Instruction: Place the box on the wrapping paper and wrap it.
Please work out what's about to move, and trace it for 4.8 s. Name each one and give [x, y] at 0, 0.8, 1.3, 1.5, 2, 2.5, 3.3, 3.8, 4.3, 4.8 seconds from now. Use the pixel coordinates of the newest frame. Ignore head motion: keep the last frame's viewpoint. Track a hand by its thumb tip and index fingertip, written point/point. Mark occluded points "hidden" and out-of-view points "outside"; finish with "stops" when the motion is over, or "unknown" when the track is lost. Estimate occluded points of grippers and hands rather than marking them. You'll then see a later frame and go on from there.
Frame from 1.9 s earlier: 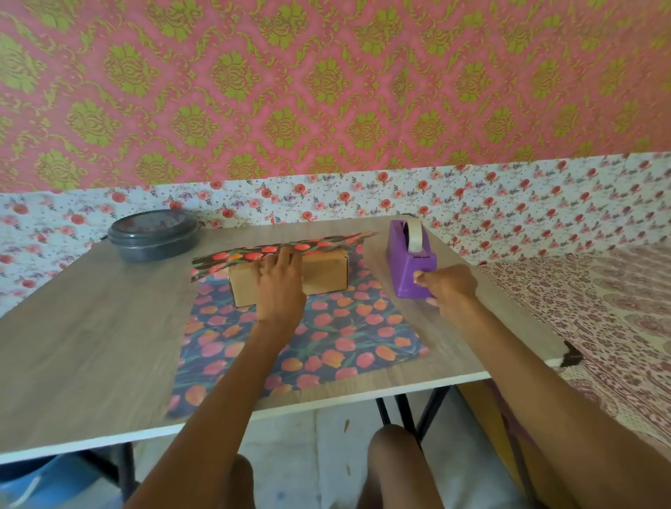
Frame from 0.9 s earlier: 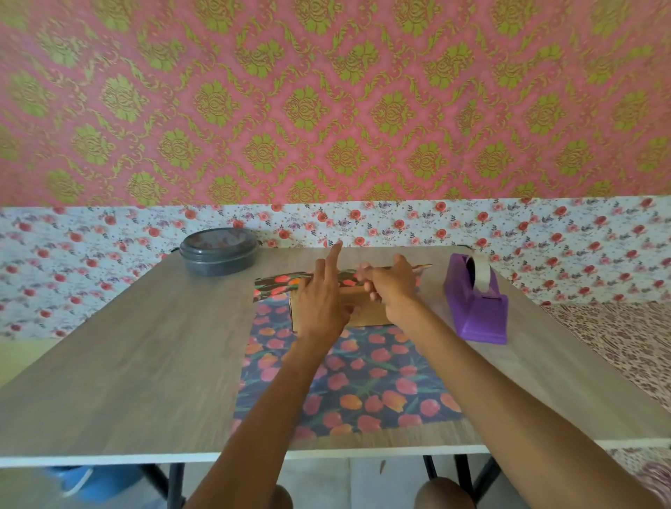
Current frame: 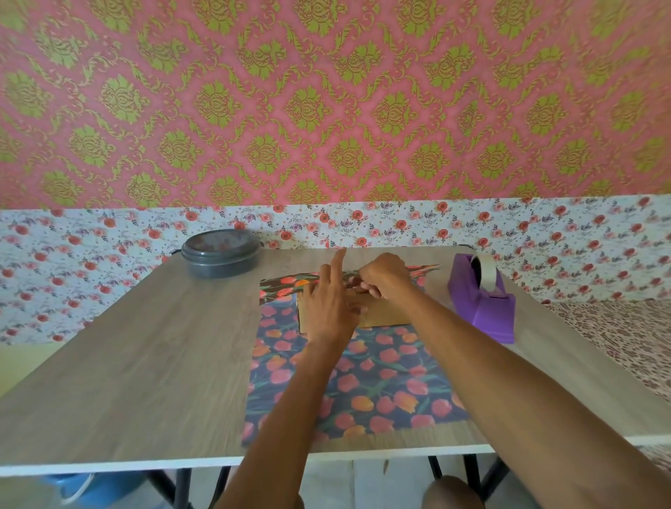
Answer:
tulip-print wrapping paper: [359, 364] [367, 363] [363, 363] [363, 365] [367, 361] [370, 362] [382, 366] stops
left hand: [363, 309]/[341, 253] [351, 322]/[361, 271] [342, 309]/[344, 283] [348, 305]/[348, 281] [354, 304]/[346, 283] [354, 310]/[352, 281] [331, 313]/[345, 287] [490, 317]/[479, 283] [490, 309]/[476, 302] [490, 313]/[476, 308]
right hand: [359, 277]/[360, 286] [367, 281]/[372, 285] [366, 285]/[373, 292] [367, 287]/[380, 294] [373, 286]/[392, 276] [360, 277]/[390, 270] [480, 276]/[473, 282] [494, 282]/[505, 302] [502, 283]/[506, 285] [494, 304]/[500, 309]

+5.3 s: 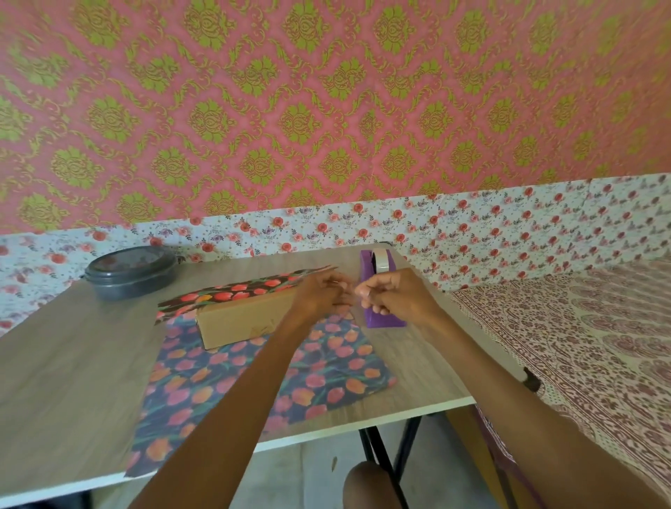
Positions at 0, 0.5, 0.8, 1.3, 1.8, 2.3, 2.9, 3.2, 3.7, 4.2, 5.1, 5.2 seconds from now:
left hand: [339, 291]/[347, 287] [266, 273]/[266, 266] [283, 301]/[287, 283] [283, 302]/[289, 289] [278, 307]/[285, 285] [319, 286]/[315, 285] [378, 297]/[373, 296] [378, 297]/[374, 296] [373, 306]/[371, 289] [264, 282]/[276, 272] [197, 318]/[193, 308] [198, 315]/[194, 306]
right hand: [365, 295]/[360, 291] [313, 276]/[326, 235] [304, 273]/[318, 259] [303, 284]/[304, 286] [311, 292]/[329, 284] [401, 272]/[408, 276] [381, 283]/[386, 283] [383, 278]/[391, 278] [387, 321]/[399, 322] [315, 291]/[307, 291] [226, 293]/[268, 264] [228, 296]/[255, 277]

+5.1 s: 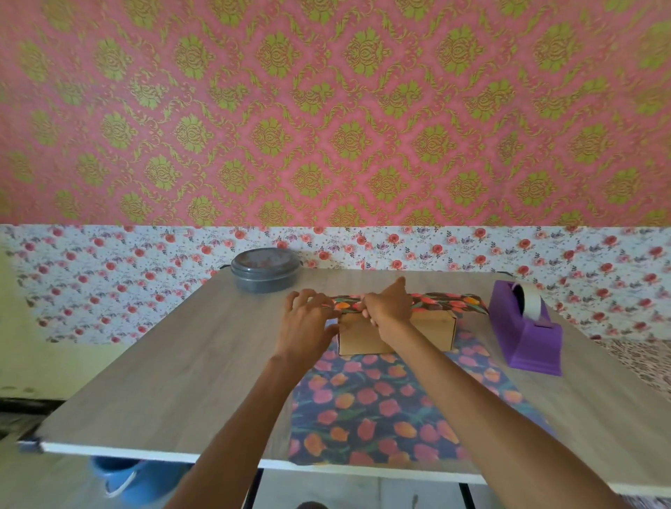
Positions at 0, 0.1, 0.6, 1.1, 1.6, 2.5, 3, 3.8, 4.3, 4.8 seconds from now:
brown cardboard box: [397, 333] [398, 332] [395, 333] [396, 334] [398, 334] [395, 334] [396, 333] [388, 319] [385, 318] [390, 313]
tulip-print wrapping paper: [396, 382] [397, 382] [396, 381] [396, 382] [400, 384] [404, 384] [403, 384] [401, 364] stops
left hand: [341, 325]/[337, 315] [343, 323]/[338, 313] [346, 321]/[339, 312] [348, 322]/[341, 311] [350, 305]/[353, 292] [388, 308]/[392, 298] [387, 340]/[392, 294] [388, 347]/[396, 344] [396, 357]/[400, 348] [394, 357]/[398, 349]
right hand: [368, 305]/[406, 282] [368, 308]/[389, 293] [356, 305]/[370, 314] [365, 318]/[384, 320] [363, 326]/[389, 303] [418, 329]/[401, 305] [426, 334]/[402, 299] [421, 328]/[399, 284] [408, 337]/[390, 290] [401, 325]/[383, 281]

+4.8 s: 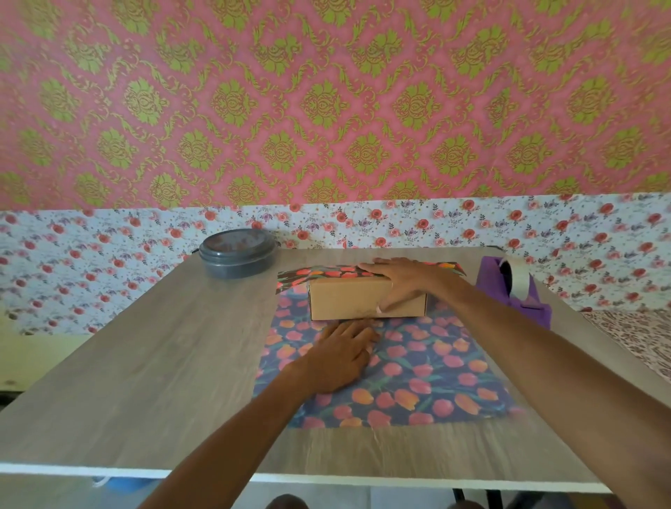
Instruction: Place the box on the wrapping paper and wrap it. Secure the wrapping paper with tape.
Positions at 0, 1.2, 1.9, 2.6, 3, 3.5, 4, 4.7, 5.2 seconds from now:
brown cardboard box: [367, 297] [369, 317] [373, 341] [383, 345] hidden hidden hidden hidden hidden
tulip-print wrapping paper: [375, 348] [376, 344] [376, 349] [379, 346] [378, 362] [381, 367] [383, 366] [393, 388] [393, 421]
left hand: [368, 346]/[375, 335] [358, 304]/[353, 266] [355, 312]/[330, 280] [348, 346]/[345, 280] [365, 325]/[344, 316] [359, 327]/[341, 316] [364, 328]/[340, 314] [381, 377]/[348, 336] [381, 460]/[358, 353]
right hand: [379, 309]/[360, 262] [376, 326]/[384, 268] [423, 314]/[404, 277] [428, 342]/[414, 276] [445, 375]/[434, 310] [465, 400]/[442, 316] [418, 352]/[416, 327] [445, 441]/[431, 335] [449, 463]/[423, 352]

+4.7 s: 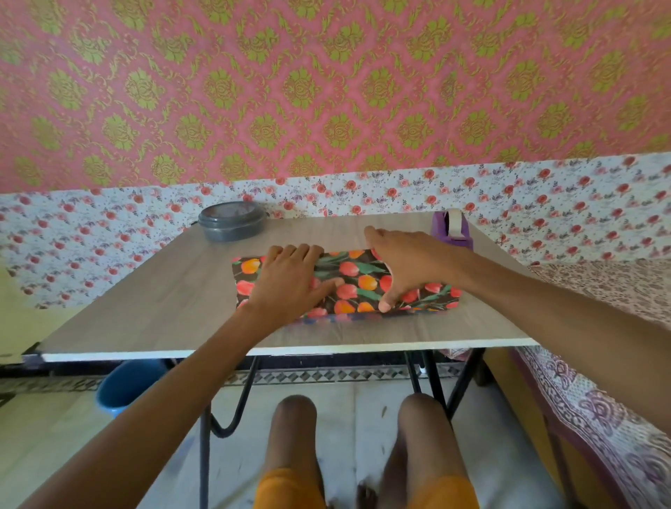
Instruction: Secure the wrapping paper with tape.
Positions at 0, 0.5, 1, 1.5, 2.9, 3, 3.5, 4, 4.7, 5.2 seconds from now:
tulip-print wrapping paper: [348, 285] [349, 307] [350, 270] [349, 280] [346, 268] [347, 268] [344, 270] [354, 273] [366, 272] [369, 272]
left hand: [339, 277]/[318, 257] [339, 327]/[324, 267] [330, 293]/[330, 248] [340, 255]/[338, 251] [339, 258]/[330, 240] [335, 256]/[328, 243] [319, 241]/[329, 239] [305, 235]/[305, 232] [338, 251]/[344, 235] [347, 239]/[346, 236]
right hand: [381, 313]/[374, 248] [384, 327]/[370, 263] [393, 292]/[377, 249] [366, 259]/[368, 248] [358, 259]/[364, 236] [361, 260]/[361, 232] [356, 252]/[362, 249] [358, 258]/[374, 249] [342, 241]/[370, 241] [347, 244]/[379, 239]

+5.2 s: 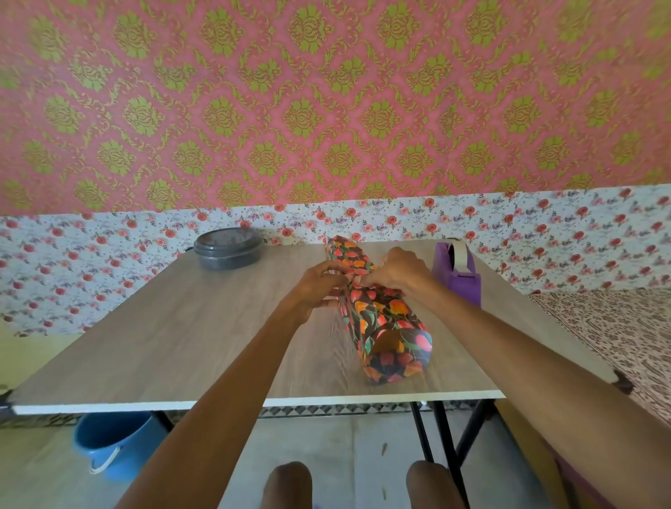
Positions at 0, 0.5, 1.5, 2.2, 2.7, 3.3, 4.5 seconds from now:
tulip-print wrapping paper: [374, 310] [368, 307] [381, 307] [336, 311] [346, 307] stops
left hand: [351, 276]/[349, 272] [336, 268]/[354, 261] [350, 274]/[339, 254] [353, 283]/[351, 269] [354, 292]/[342, 260] [364, 296]/[343, 273] [366, 297]/[342, 277]
right hand: [351, 281]/[384, 274] [354, 284]/[367, 272] [359, 302]/[376, 273] [368, 298]/[364, 253] [353, 305]/[377, 275] [363, 272]/[355, 273] [375, 274]/[363, 276]

